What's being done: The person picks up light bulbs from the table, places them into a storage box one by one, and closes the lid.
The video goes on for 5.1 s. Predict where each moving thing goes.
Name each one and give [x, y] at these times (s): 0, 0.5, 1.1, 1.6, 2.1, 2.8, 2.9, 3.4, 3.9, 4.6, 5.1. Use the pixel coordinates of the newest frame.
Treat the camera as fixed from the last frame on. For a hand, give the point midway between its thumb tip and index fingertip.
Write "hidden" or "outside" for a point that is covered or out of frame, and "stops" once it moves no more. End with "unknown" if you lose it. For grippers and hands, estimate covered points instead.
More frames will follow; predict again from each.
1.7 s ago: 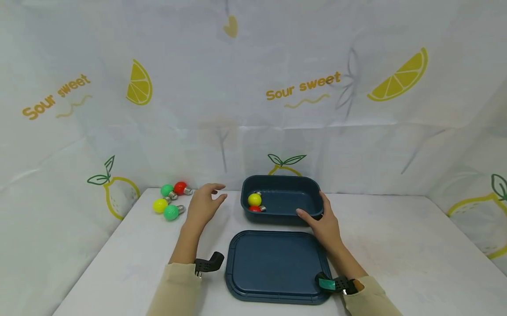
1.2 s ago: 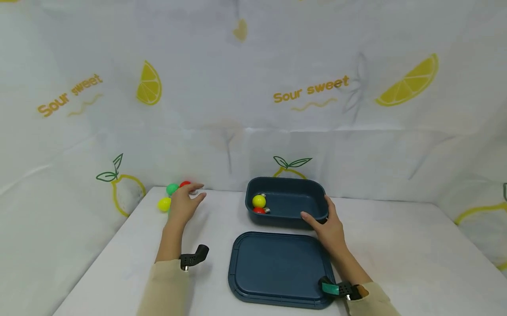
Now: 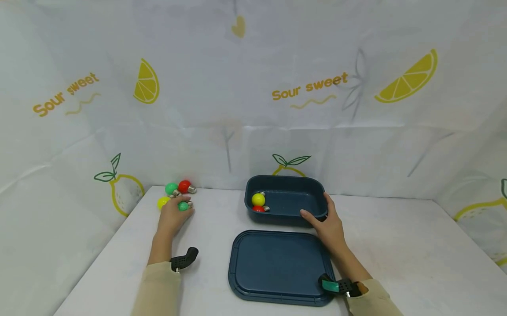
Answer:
green light bulb: [184, 205] [184, 205] [195, 196] [211, 193] [232, 198] [240, 200] [242, 200] [246, 197] [263, 196] [268, 184] [270, 186]
left hand: [196, 204] [197, 202] [209, 193] [225, 189] [246, 195] [255, 198] [257, 199] [261, 196] [275, 195] [280, 186] [283, 188]

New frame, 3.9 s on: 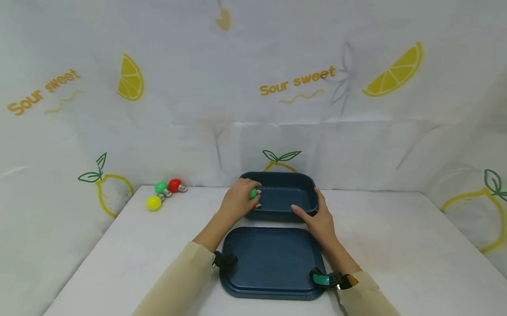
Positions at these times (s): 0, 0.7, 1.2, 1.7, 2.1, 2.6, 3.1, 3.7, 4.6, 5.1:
green light bulb: [253, 193] [258, 181] [261, 183] [264, 185] [265, 187] [264, 190] [260, 190] [256, 190] stops
left hand: [266, 192] [271, 183] [274, 185] [273, 187] [274, 189] [273, 191] [274, 184] [249, 184] [179, 186] [167, 195]

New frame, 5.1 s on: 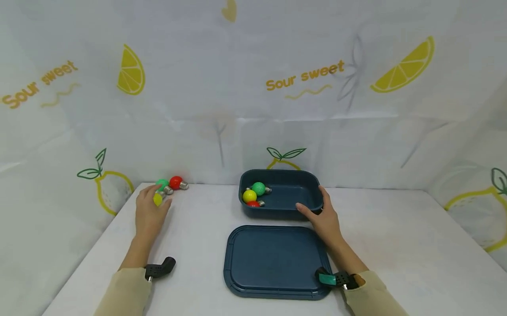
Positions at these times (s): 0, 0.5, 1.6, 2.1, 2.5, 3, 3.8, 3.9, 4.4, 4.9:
yellow light bulb: [158, 199] [154, 200] [161, 199] [170, 197] [179, 182] [193, 183] [225, 167] [229, 166] [247, 166] [253, 172]
left hand: [169, 193] [160, 194] [166, 197] [176, 194] [183, 179] [201, 179] [233, 160] [237, 157] [257, 159] [265, 167]

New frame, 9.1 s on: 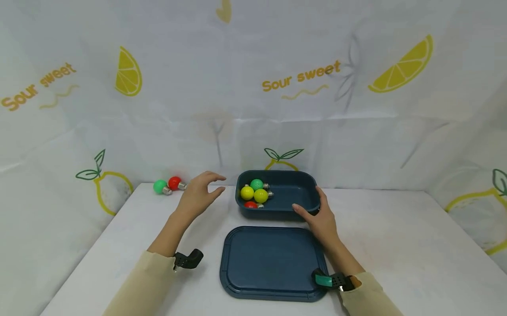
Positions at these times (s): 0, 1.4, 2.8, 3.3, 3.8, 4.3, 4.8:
green light bulb: [161, 187] [161, 187] [162, 195] [165, 189] [180, 183] [196, 185] [222, 191]

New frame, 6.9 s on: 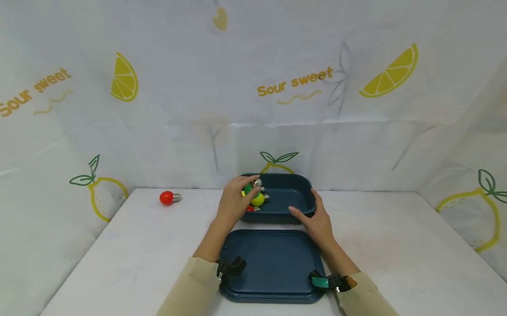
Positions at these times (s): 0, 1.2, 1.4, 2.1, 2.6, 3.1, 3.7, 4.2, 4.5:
green light bulb: [250, 188] [255, 195] [256, 195] [259, 203] stops
left hand: [266, 183] [269, 195] [268, 196] [267, 201] [266, 202] [267, 194] [237, 182] [209, 181] [196, 184]

